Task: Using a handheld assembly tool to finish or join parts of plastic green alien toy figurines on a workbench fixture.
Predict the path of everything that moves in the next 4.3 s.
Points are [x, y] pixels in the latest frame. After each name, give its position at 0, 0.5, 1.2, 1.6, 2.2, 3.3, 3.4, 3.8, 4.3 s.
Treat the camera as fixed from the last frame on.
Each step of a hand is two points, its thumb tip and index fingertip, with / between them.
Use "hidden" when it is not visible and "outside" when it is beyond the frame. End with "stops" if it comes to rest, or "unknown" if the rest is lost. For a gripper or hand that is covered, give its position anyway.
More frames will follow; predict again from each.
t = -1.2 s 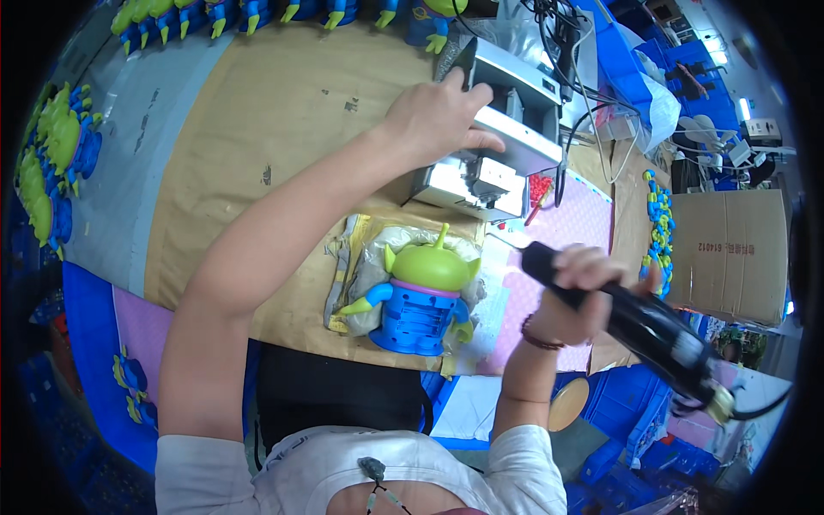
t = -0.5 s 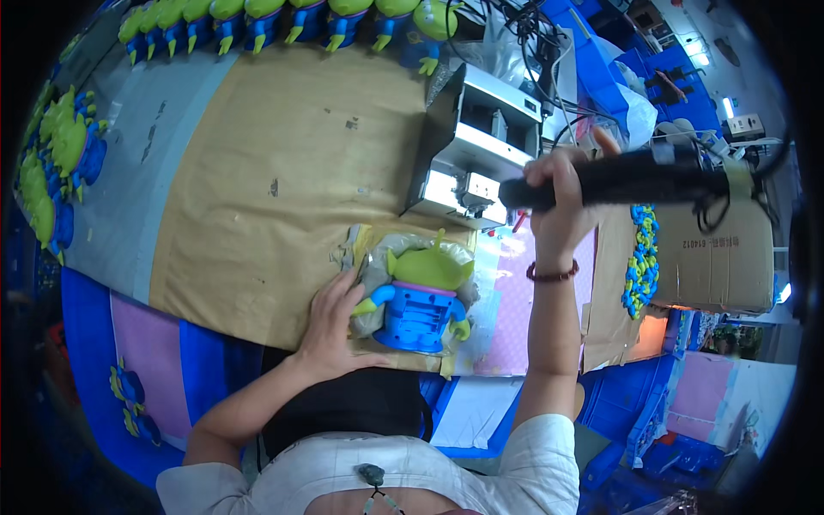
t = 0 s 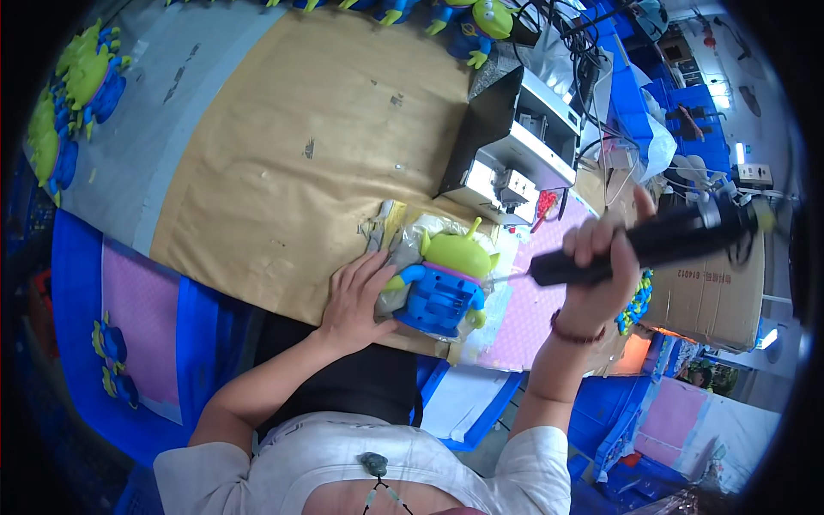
black electric screwdriver: [640, 245] [541, 395] [638, 302] [614, 153] [585, 382] [597, 380] [637, 367] [594, 304] [577, 282]
green and blue alien figurine: [444, 282] [444, 282] [444, 282] [444, 282] [444, 282] [447, 283] [445, 285] [220, 243] [69, 170]
left hand: [396, 320]/[391, 267] [396, 319]/[393, 268] [394, 319]/[390, 268] [390, 317]/[390, 268] [389, 314]/[388, 265] [419, 288]/[399, 267] [412, 279]/[400, 265] [202, 249]/[235, 235] [79, 187]/[74, 192]
right hand: [612, 236]/[633, 183] [467, 395]/[539, 346] [584, 279]/[642, 234] [587, 149]/[601, 125] [516, 368]/[579, 336] [559, 379]/[611, 337] [624, 371]/[659, 324] [600, 300]/[607, 272] [575, 273]/[577, 253]

